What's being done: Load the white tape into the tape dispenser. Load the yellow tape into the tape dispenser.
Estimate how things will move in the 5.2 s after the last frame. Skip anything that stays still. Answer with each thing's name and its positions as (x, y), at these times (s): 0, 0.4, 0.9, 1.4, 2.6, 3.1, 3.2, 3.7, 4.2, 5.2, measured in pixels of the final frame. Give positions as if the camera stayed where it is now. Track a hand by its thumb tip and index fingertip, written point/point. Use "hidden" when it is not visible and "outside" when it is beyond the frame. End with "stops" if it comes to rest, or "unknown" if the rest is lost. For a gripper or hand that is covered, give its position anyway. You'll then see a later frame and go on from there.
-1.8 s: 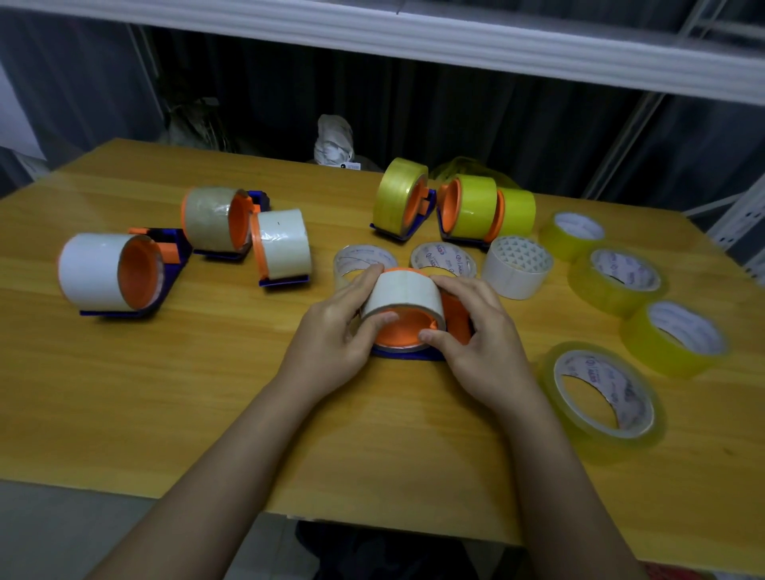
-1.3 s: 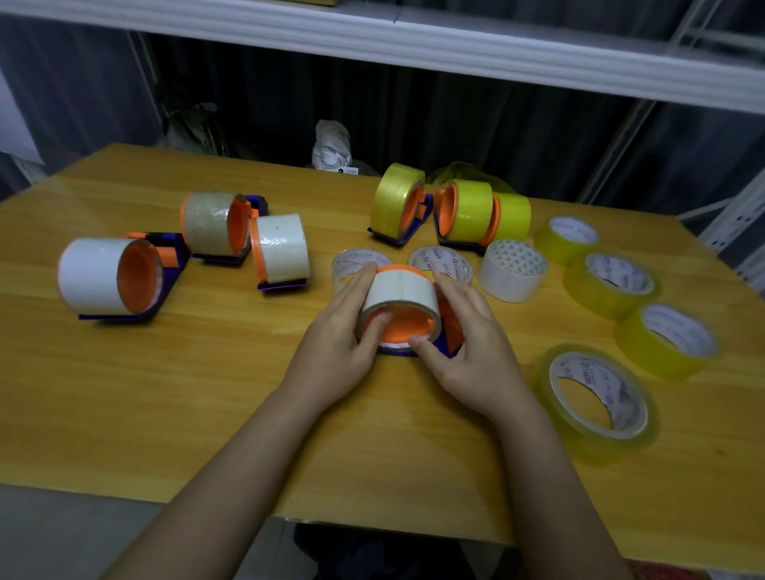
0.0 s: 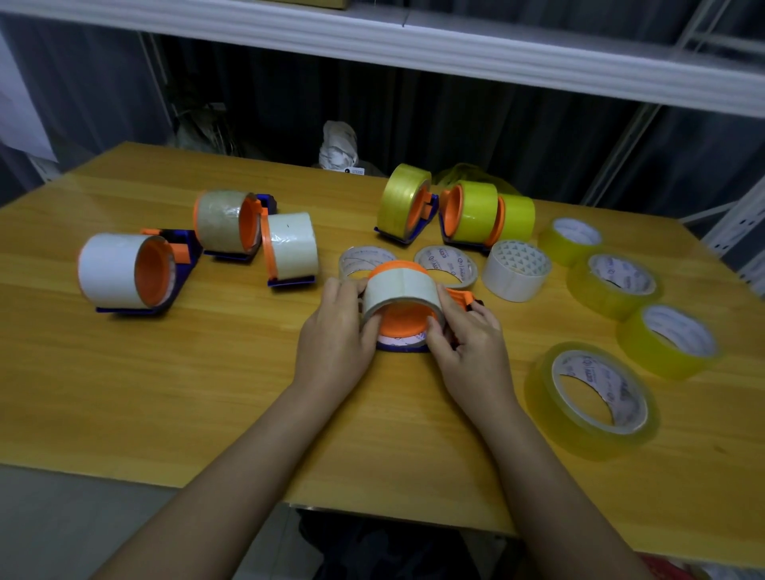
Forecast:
orange and blue tape dispenser: (416, 313) (419, 312) (418, 311) (438, 270) (414, 200) (357, 189) (367, 197) (377, 207) (440, 224) (508, 268)
white tape roll: (402, 305) (404, 304) (403, 306) (410, 324) (420, 259) (445, 257) (436, 259) (494, 276) (495, 309) (506, 312)
large yellow tape roll: (592, 399) (592, 399) (592, 399) (592, 399) (592, 399) (592, 399) (592, 399) (592, 399) (592, 399) (613, 392)
left hand: (373, 311)/(365, 285) (378, 310)/(373, 278) (374, 314)/(365, 293) (395, 285)/(407, 292) (394, 221)/(416, 243) (318, 194)/(347, 217) (327, 198)/(353, 220) (348, 203)/(370, 235) (408, 216)/(428, 252) (471, 255)/(494, 296)
right hand: (425, 320)/(430, 283) (429, 318)/(435, 276) (433, 316)/(437, 281) (452, 319)/(433, 273) (417, 234)/(426, 220) (426, 245)/(464, 204) (410, 252)/(463, 208) (460, 289)/(497, 233) (479, 309)/(505, 253) (561, 373)/(589, 296)

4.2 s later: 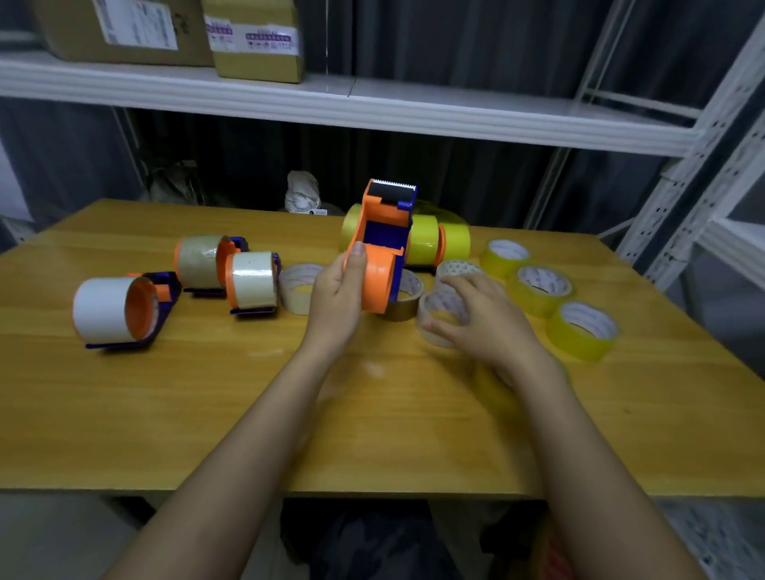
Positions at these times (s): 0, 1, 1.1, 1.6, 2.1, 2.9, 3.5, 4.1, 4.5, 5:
orange and blue tape dispenser: (382, 248) (434, 275) (428, 271) (375, 258) (350, 256) (358, 261) (360, 260) (342, 252) (360, 252) (368, 248)
large yellow tape roll: (502, 385) (522, 362) (520, 350) (422, 296) (377, 293) (374, 296) (374, 299) (337, 280) (343, 276) (364, 278)
left hand: (357, 243)/(376, 270) (405, 268)/(426, 298) (399, 264)/(422, 292) (367, 261)/(382, 298) (337, 260)/(363, 275) (360, 278)/(387, 279) (364, 281)/(382, 281) (301, 255)/(329, 251) (300, 258)/(330, 258) (339, 282)/(350, 284)
right hand: (425, 315)/(442, 269) (488, 356)/(505, 295) (489, 342)/(504, 280) (419, 263)/(417, 255) (379, 277)/(389, 245) (376, 290)/(384, 256) (375, 290)/(384, 262) (388, 278)/(380, 278) (379, 275)/(357, 279) (393, 275)/(380, 278)

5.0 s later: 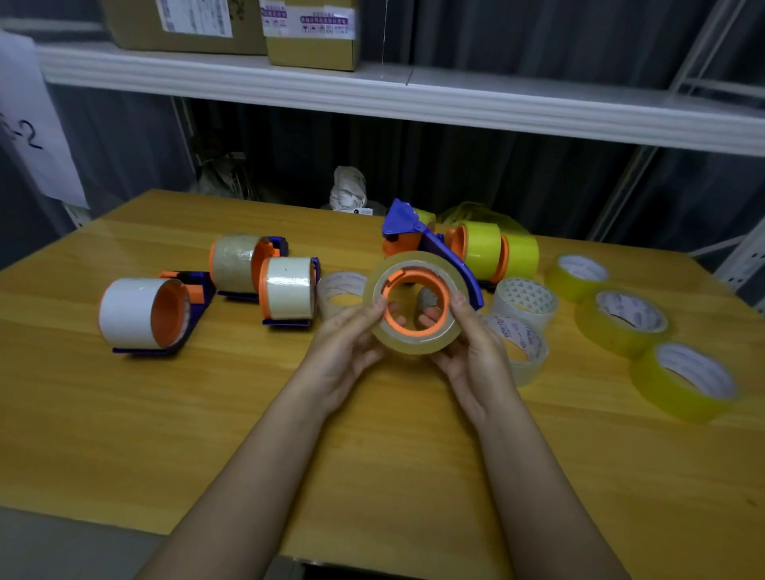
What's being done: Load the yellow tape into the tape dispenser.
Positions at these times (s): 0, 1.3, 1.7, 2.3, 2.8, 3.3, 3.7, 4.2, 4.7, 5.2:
orange and blue tape dispenser: (421, 263) (429, 255) (460, 210) (456, 251) (439, 261) (439, 262) (439, 268) (441, 262) stops
large yellow tape roll: (415, 303) (407, 285) (451, 245) (427, 288) (420, 295) (413, 289) (415, 295) (422, 295) stops
left hand: (384, 303)/(396, 303) (388, 281)/(411, 262) (449, 249)/(466, 231) (414, 271)/(437, 258) (414, 291)/(437, 276) (405, 269)/(423, 260) (403, 277)/(425, 278) (415, 297)/(439, 272) (420, 285)/(435, 269) (411, 291)/(435, 268)
right hand: (449, 299)/(431, 299) (385, 329)/(455, 245) (444, 247)/(459, 221) (403, 335)/(456, 236) (409, 311)/(446, 248) (386, 342)/(450, 234) (389, 341)/(441, 244) (416, 312)/(449, 244) (399, 322)/(446, 248) (426, 299)/(445, 251)

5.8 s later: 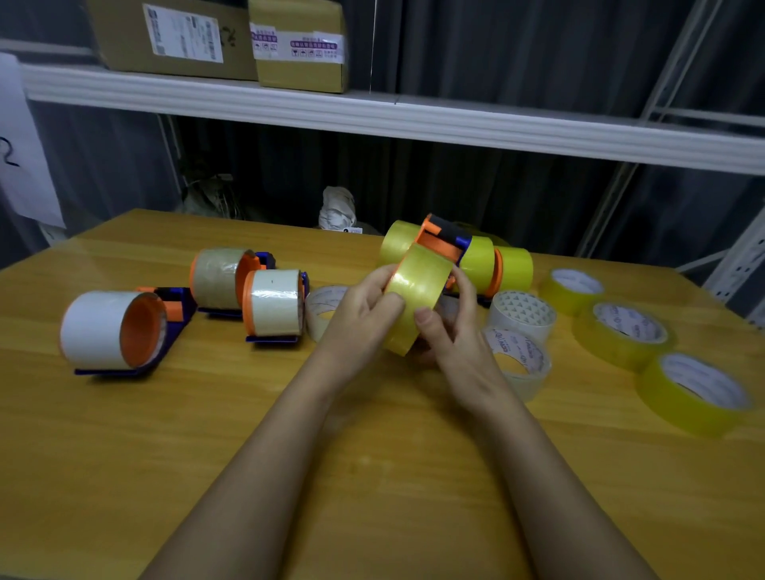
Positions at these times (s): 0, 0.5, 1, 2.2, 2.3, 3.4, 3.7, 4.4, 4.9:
orange and blue tape dispenser: (433, 258) (425, 269) (431, 251) (430, 255) (427, 259) (408, 252) (396, 257) (409, 287) (409, 285)
large yellow tape roll: (415, 297) (405, 297) (415, 294) (420, 300) (416, 299) (417, 292) (412, 297) (406, 313) (406, 315)
left hand: (406, 290)/(432, 270) (390, 279)/(419, 271) (420, 295)/(428, 274) (425, 306)/(438, 277) (416, 294)/(430, 272) (417, 283)/(432, 267) (411, 279)/(417, 284) (403, 278)/(400, 317) (408, 283)/(410, 311)
right hand: (411, 313)/(445, 257) (378, 357)/(439, 246) (410, 321)/(438, 261) (449, 274)/(396, 294) (429, 288)/(425, 260) (432, 292)/(439, 263) (430, 288)/(433, 275) (443, 287)/(431, 290) (430, 290)/(427, 290)

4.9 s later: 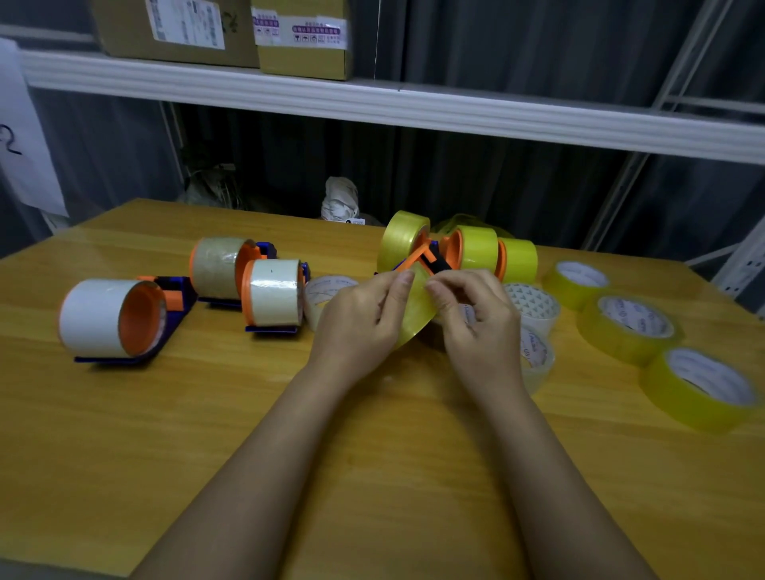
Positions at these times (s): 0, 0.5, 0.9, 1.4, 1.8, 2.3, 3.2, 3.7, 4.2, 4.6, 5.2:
orange and blue tape dispenser: (409, 275) (403, 272) (403, 275) (403, 274) (399, 274) (401, 272) (409, 272) (410, 272) (415, 278) (389, 315) (395, 398)
large yellow tape roll: (406, 305) (404, 306) (412, 311) (411, 310) (409, 310) (406, 306) (413, 310) (413, 310) (409, 313) (366, 294) (344, 381)
left hand: (408, 272)/(410, 301) (404, 276)/(404, 305) (408, 279)/(408, 310) (409, 278)/(408, 305) (408, 280)/(409, 299) (401, 274)/(404, 304) (406, 279)/(403, 313) (404, 279)/(402, 313) (397, 273)/(387, 317) (350, 207)/(330, 282) (361, 294)/(322, 355)
right hand: (431, 281)/(428, 280) (422, 287)/(425, 285) (447, 282)/(436, 277) (434, 282)/(433, 273) (434, 284)/(430, 283) (444, 274)/(438, 275) (463, 277)/(444, 288) (443, 281)/(440, 284) (456, 271)/(450, 283) (431, 235)/(428, 255) (449, 327)/(452, 351)

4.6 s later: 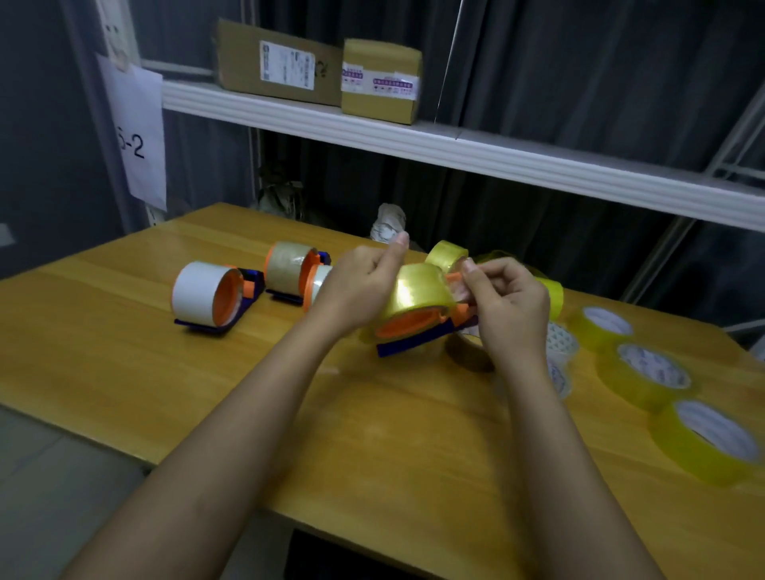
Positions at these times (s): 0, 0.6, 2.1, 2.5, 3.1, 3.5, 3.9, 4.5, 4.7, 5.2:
orange and blue tape dispenser: (424, 321) (421, 386) (434, 362) (432, 356) (434, 362) (430, 352) (414, 336) (407, 320) (409, 323) (420, 321)
large yellow tape roll: (409, 301) (382, 366) (395, 359) (394, 355) (395, 360) (381, 353) (370, 341) (367, 330) (371, 334) (377, 335)
left hand: (407, 232)/(382, 288) (406, 299)/(367, 343) (431, 336)/(402, 344) (427, 328)/(398, 343) (424, 337)/(413, 327) (411, 328)/(390, 308) (392, 314)/(380, 325) (381, 301)/(369, 317) (387, 307)/(373, 325) (396, 310)/(387, 323)
right hand: (467, 262)/(463, 278) (472, 341)/(472, 360) (483, 340)/(482, 355) (483, 352)/(484, 366) (507, 339)/(502, 347) (508, 324)/(505, 334) (499, 317)/(497, 322) (477, 302)/(471, 300) (475, 303)/(468, 305) (492, 304)/(489, 296)

